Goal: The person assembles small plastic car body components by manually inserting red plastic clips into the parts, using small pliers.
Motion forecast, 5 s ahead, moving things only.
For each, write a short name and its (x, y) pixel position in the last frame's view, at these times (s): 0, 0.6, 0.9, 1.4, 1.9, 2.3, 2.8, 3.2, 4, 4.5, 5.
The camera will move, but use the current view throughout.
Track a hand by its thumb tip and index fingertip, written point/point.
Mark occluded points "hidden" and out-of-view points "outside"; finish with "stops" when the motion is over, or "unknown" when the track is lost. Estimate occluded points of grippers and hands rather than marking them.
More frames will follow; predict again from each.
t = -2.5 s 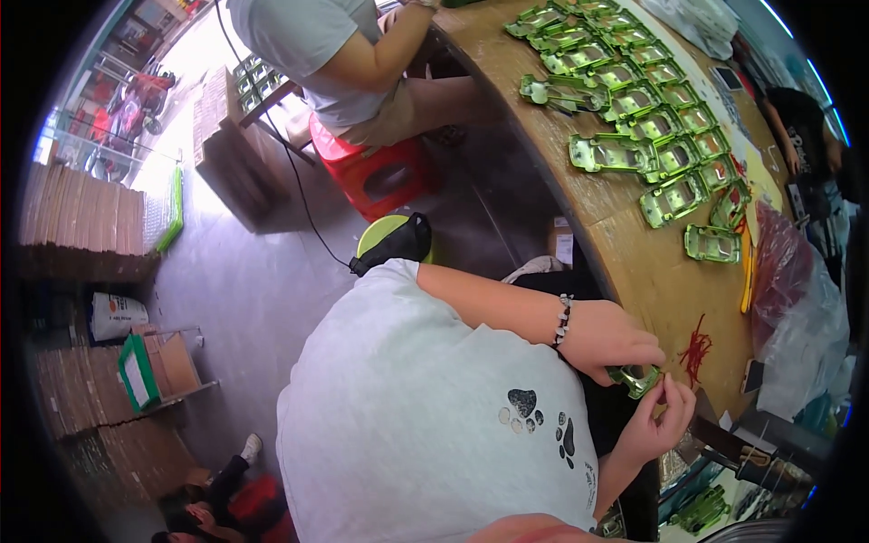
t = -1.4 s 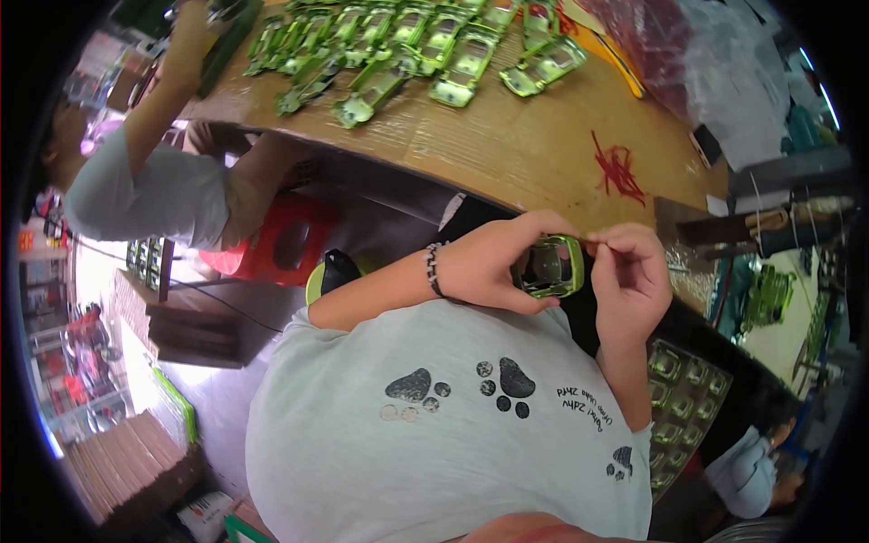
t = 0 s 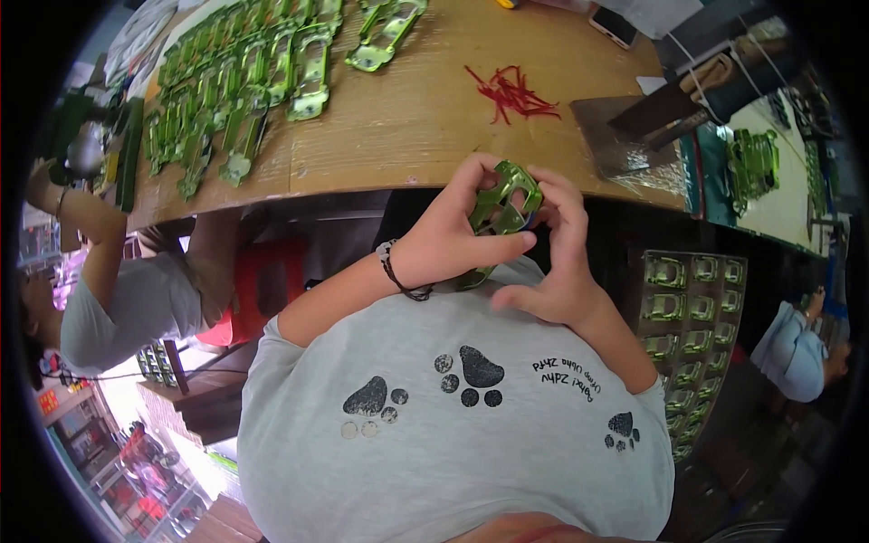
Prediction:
green plastic car body: (500, 214) (624, 205) (641, 212) (634, 200) (626, 209) (712, 201) (725, 180) stops
green plastic car body: (244, 137) (244, 137) (244, 137) (244, 137) (244, 137) (244, 137) (235, 143) (455, 194) (471, 192) (476, 196) (481, 204)
red plastic clip: hidden hidden hidden hidden hidden hidden hidden hidden (486, 145) (497, 161) (503, 176)
left hand: (529, 254)/(521, 182) (614, 169)/(619, 163) (637, 169)/(636, 159) (616, 157)/(611, 150) (591, 180)/(593, 155) (250, 117)/(218, 95) (264, 154)/(220, 137) (466, 252)/(449, 160) (464, 225)/(465, 146) (466, 232)/(467, 148) (471, 233)/(472, 150)
right hand: (491, 291)/(540, 189) (666, 224)/(635, 172) (693, 225)/(648, 169) (689, 205)/(630, 159) (676, 214)/(634, 166) (722, 213)/(732, 193) (739, 223)/(748, 232) (499, 133)/(511, 124) (515, 163)/(504, 139) (522, 185)/(513, 158) (526, 202)/(519, 176)

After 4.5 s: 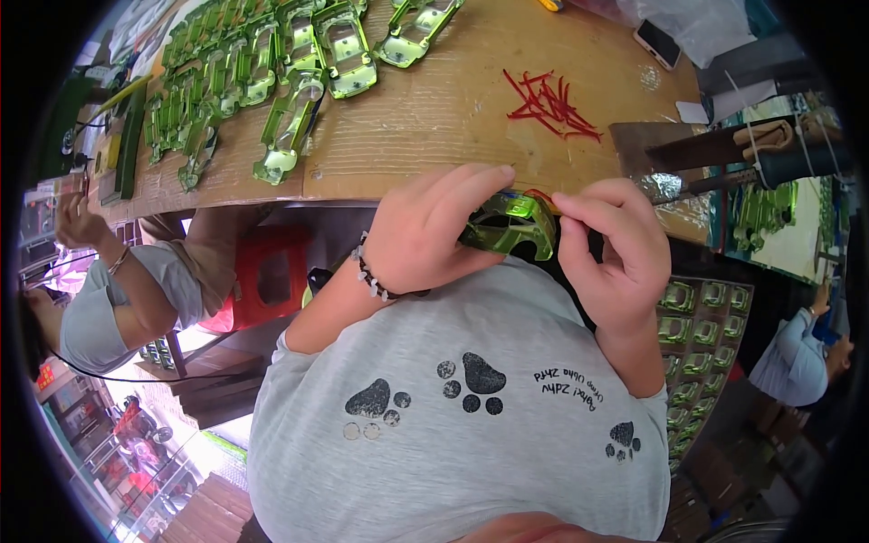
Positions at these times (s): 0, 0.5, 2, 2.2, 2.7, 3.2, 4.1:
green plastic car body: (511, 225) (515, 235) (650, 237) (653, 235) (663, 231) (657, 223) (659, 222)
red plastic clip: (540, 195) (545, 213) hidden hidden hidden hidden hidden
left hand: (492, 256)/(508, 175) (498, 258)/(513, 178) (662, 216)/(666, 195) (662, 215)/(665, 194) (673, 210)/(665, 193) (653, 198)/(658, 185) (656, 203)/(650, 180)
right hand: (562, 222)/(560, 197) (563, 241)/(565, 219) (695, 270)/(675, 202) (704, 269)/(676, 201) (720, 262)/(685, 209) (704, 247)/(675, 204) (710, 240)/(675, 201)

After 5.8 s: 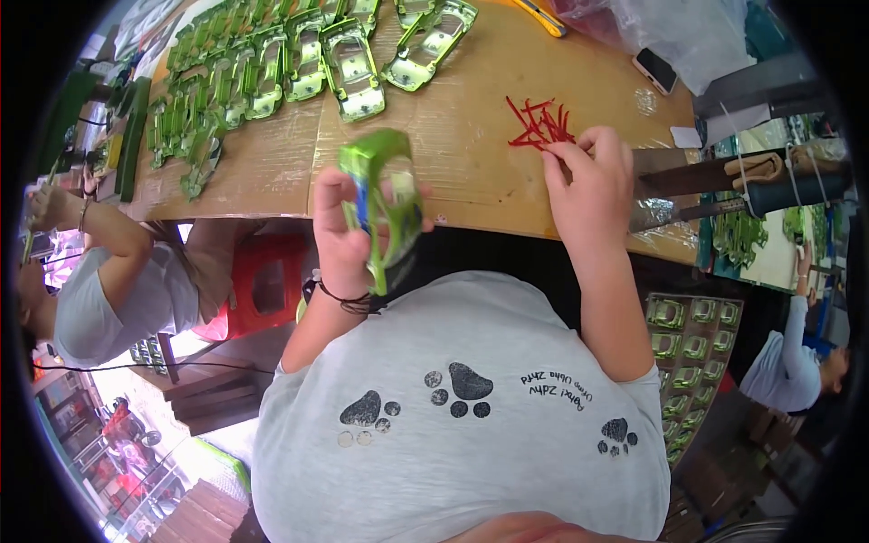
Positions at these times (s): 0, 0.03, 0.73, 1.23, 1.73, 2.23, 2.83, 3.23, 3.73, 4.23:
green plastic car body: (383, 206) (390, 208) (499, 260) (523, 270) (530, 261) (541, 263) (602, 283) (660, 276) (679, 272) (666, 257)
red plastic clip: hidden hidden (524, 231) (545, 239) (551, 234) (560, 237) hidden hidden hidden hidden
left hand: (355, 225)/(351, 155) (364, 236)/(363, 147) (478, 292)/(520, 219) (489, 294)/(534, 226) (493, 286)/(538, 218) (502, 284)/(547, 225) (601, 308)/(602, 246) (636, 232)/(641, 228) (652, 237)/(658, 219) (636, 211)/(632, 200)
right hand: (554, 155)/(560, 151) (554, 157)/(559, 152) (541, 240)/(540, 219) (564, 261)/(564, 239) (568, 259)/(566, 244) (574, 268)/(571, 250) (553, 329)/(626, 249) (679, 300)/(651, 228) (704, 296)/(665, 223) (694, 274)/(649, 210)

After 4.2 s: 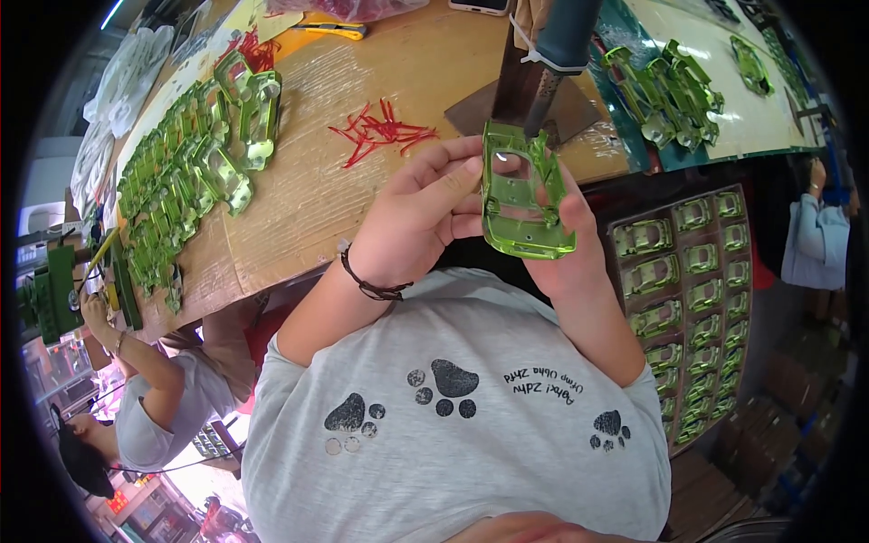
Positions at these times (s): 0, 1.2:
green plastic car body: (525, 190) (641, 154)
left hand: (469, 160)/(489, 146) (258, 226)/(232, 198)
right hand: (574, 190)/(518, 144) (653, 156)/(664, 119)

